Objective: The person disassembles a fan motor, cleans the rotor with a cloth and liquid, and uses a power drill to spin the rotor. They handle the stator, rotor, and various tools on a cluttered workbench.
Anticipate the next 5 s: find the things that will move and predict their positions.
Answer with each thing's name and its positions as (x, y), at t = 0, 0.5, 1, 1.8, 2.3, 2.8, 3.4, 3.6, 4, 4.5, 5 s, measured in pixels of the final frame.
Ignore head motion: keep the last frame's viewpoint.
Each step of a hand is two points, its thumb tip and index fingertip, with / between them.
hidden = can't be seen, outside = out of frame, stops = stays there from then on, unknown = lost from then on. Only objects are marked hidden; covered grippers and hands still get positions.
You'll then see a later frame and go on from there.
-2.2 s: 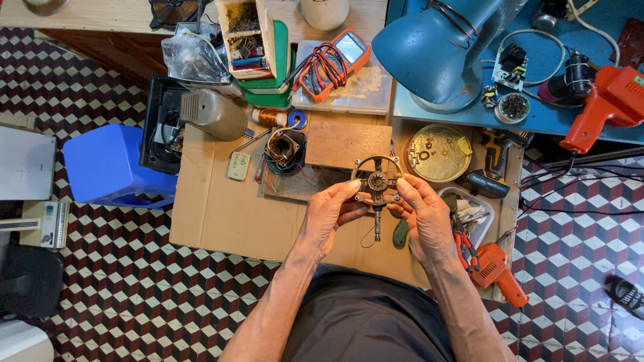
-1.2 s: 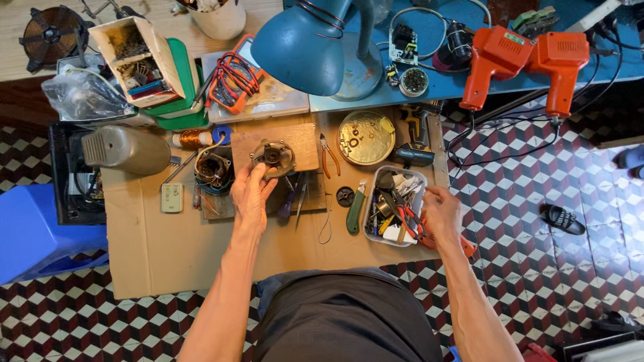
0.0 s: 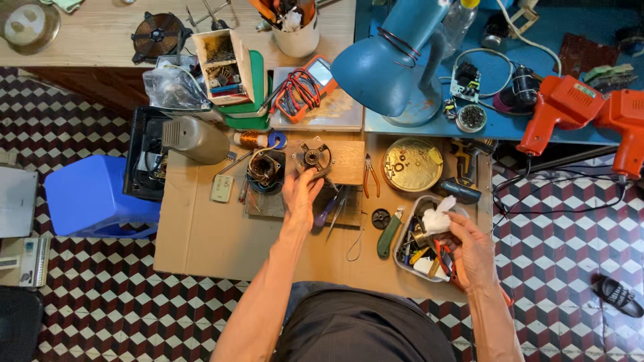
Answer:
round metal motor end bracket: (313, 158) (323, 158) (326, 156) stops
crumpled white tissue: (438, 217) (394, 208) (387, 213) (390, 212) (368, 222) (360, 188) (283, 221) (284, 220) (256, 228) (256, 224) (273, 210)
small clear plastic bottle: (456, 27) (456, 27) (456, 27) (456, 27) (474, 21) (429, 187) (345, 265) (335, 255) (313, 254) (311, 248) (333, 256)
yellow bottle cap: (470, 3) (470, 3) (470, 3) (470, 3) outside (410, 162) (325, 230) (317, 223) (299, 230) (286, 223) (289, 205)
left hand: (311, 170)/(308, 167) (312, 168)/(306, 161) (310, 168)/(304, 162) (378, 209)/(381, 193) (362, 221)/(361, 209) (356, 193)/(362, 177) (333, 240)/(344, 226) (339, 229)/(332, 221) (289, 238)/(310, 222) (292, 232)/(306, 216) (296, 209)/(291, 201)
right hand: (453, 225)/(446, 214) (408, 214)/(404, 207) (404, 216)/(402, 211) (418, 201)/(406, 197) (453, 36)/outside (421, 211)/(421, 189) (346, 290)/(345, 256) (329, 270)/(354, 241) (305, 266)/(330, 235) (304, 260)/(327, 233) (323, 263)/(343, 240)

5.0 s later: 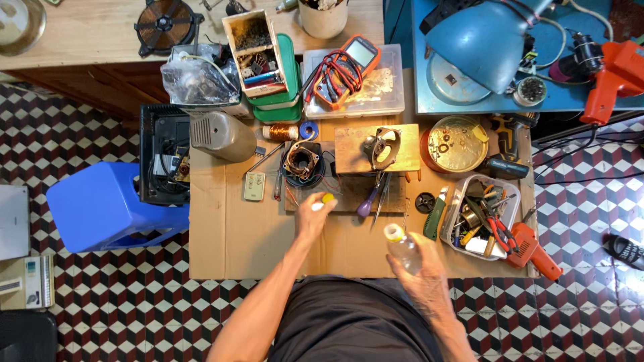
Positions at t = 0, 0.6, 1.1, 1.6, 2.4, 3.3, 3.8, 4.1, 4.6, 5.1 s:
round metal motor end bracket: (382, 148) (382, 148) (382, 148) (382, 148) (382, 148) (382, 148) (382, 148) (382, 148) (390, 136) (420, 129)
crumpled white tissue: (317, 206) (344, 195) (372, 196) (334, 170) (473, 153) (468, 134) (451, 157) (447, 162) (414, 132) (425, 122)
small clear plastic bottle: (404, 251) (389, 238) (390, 231) (351, 194) (509, 173) outside hidden hidden hidden hidden
yellow bottle cap: (328, 199) (328, 192) (329, 185) stops
left hand: (336, 202)/(326, 194) (342, 195)/(349, 176) (366, 198)/(367, 172) (324, 182)/(317, 151) (461, 174)/(467, 146) (460, 138)/(459, 128) (438, 161)/(428, 150) (376, 155)/(361, 138) (382, 143)/(377, 131) (408, 131)/(404, 123)
right hand: (389, 260)/(407, 233) (375, 253)/(394, 219) (378, 247)/(399, 213) (348, 213)/(362, 180) (483, 178)/(507, 168) (547, 11)/outside (457, 164)/(446, 157) (445, 165)/(441, 158) (413, 140)/(414, 133) (428, 135)/(427, 127)

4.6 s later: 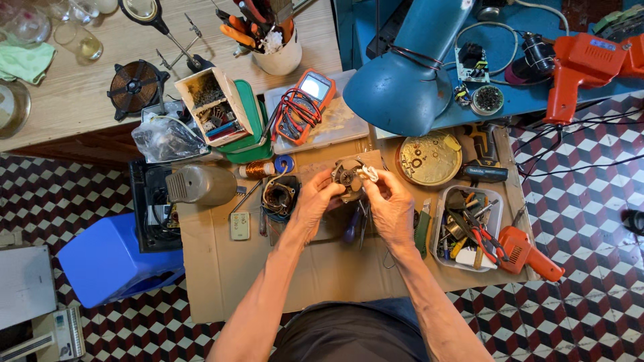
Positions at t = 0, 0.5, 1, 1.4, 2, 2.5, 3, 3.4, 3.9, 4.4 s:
round metal motor end bracket: (348, 178) (364, 177) (370, 188) (367, 189) (366, 183) (369, 183) (366, 179) (362, 180) stops
crumpled white tissue: (367, 174) (366, 171) (366, 182) (384, 175) (373, 188) (378, 176) (362, 177) (357, 189) (364, 193) (384, 191)
left hand: (341, 187)/(339, 172) (350, 183)/(353, 168) (353, 173)/(371, 177) (350, 173)/(371, 175) (342, 176)/(366, 169) (342, 171)/(372, 170) (349, 173)/(363, 161) (340, 169)/(360, 167) (342, 162)/(365, 171) (341, 170)/(362, 177)
right hand: (366, 182)/(368, 174) (370, 183)/(369, 174) (367, 191)/(368, 182) (388, 185)/(387, 174) (376, 196)/(375, 186) (381, 186)/(381, 177) (363, 194)/(360, 181) (369, 210)/(356, 189) (392, 209)/(365, 189) (396, 198)/(387, 186)

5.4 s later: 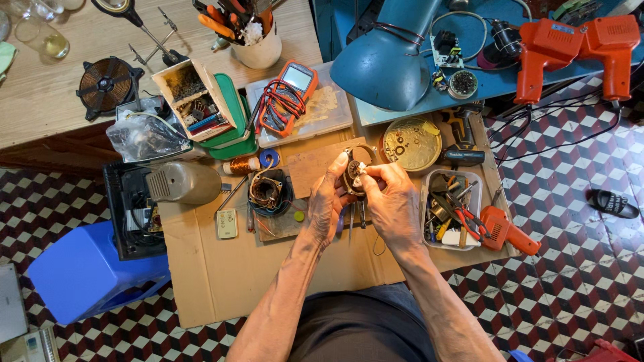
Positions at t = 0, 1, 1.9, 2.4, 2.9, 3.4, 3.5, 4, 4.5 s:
round metal motor end bracket: (357, 170) (358, 173) (352, 166) (344, 152) (349, 154) (350, 160) (350, 160) (346, 154) (342, 154)
crumpled white tissue: (360, 172) (363, 178) (353, 171) (383, 157) (360, 152) (354, 149) (355, 152) (369, 156) (366, 154)
left hand: (339, 159)/(356, 165) (338, 162)/(356, 162) (347, 163)/(345, 151) (316, 142)/(348, 141) (328, 143)/(349, 141) (338, 147)/(347, 148) (336, 147)/(348, 149) (320, 143)/(348, 143) (312, 143)/(341, 141)
right hand: (363, 177)/(366, 173) (367, 182)/(370, 180) (357, 176)/(353, 177) (393, 152)/(386, 150) (362, 145)/(360, 141) (357, 143)/(356, 139) (360, 147)/(358, 144) (375, 146)/(376, 152) (370, 143)/(369, 140)

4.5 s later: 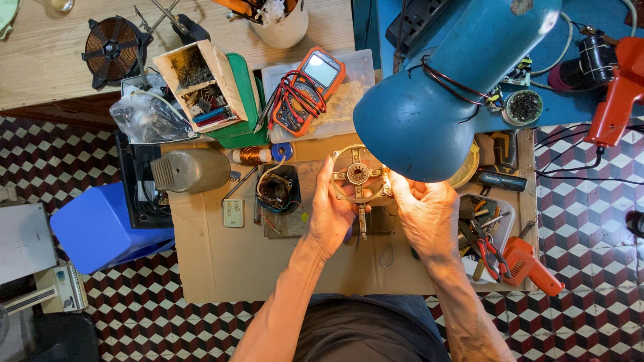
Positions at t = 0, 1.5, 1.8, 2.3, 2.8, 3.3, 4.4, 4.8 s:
round metal motor end bracket: (358, 175) (362, 173) (362, 174) (354, 175) (348, 177) (350, 182) (336, 185) (331, 187)
crumpled white tissue: (386, 183) (385, 181) (384, 185) (377, 190) (373, 191) (376, 190) (381, 190) (388, 192)
left hand: (325, 160)/(360, 157) (341, 171)/(356, 154) (336, 178)/(354, 155) (321, 170)/(354, 163) (315, 175)/(347, 165) (326, 187)/(341, 166) (325, 180)/(325, 172) (326, 185)/(312, 168)
right hand: (394, 172)/(393, 166) (391, 172)/(391, 161) (392, 178)/(394, 164) (385, 184)/(386, 170) (382, 185)/(381, 176) (383, 185)/(383, 175) (383, 205)/(379, 190) (393, 209)/(389, 200)

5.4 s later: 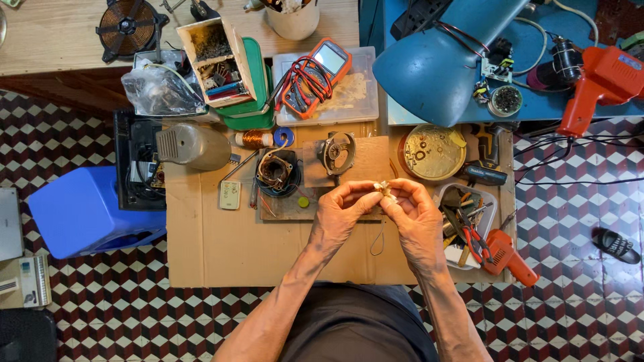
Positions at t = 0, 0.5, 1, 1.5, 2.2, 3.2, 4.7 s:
crumpled white tissue: (383, 190) (382, 198) (385, 198) (380, 201) (369, 240) (433, 170) hidden
small scrap of tissue: hidden hidden hidden hidden hidden (322, 233) (325, 201)
slim metal tweezers: (356, 209) (356, 209) (356, 209) (356, 209) (356, 209) (356, 209) (430, 184)
left hand: (372, 197)/(374, 186) (367, 196)/(375, 184) (367, 197)/(373, 193) (363, 198)/(370, 190) (360, 236)/(360, 227) (318, 236)/(318, 234) (319, 211)/(321, 198)
right hand: (386, 200)/(391, 183) (396, 197)/(392, 192) (404, 197)/(400, 191) (399, 199)/(394, 188) (372, 236)/(367, 231) (383, 207)/(388, 207) (397, 216)/(413, 199)

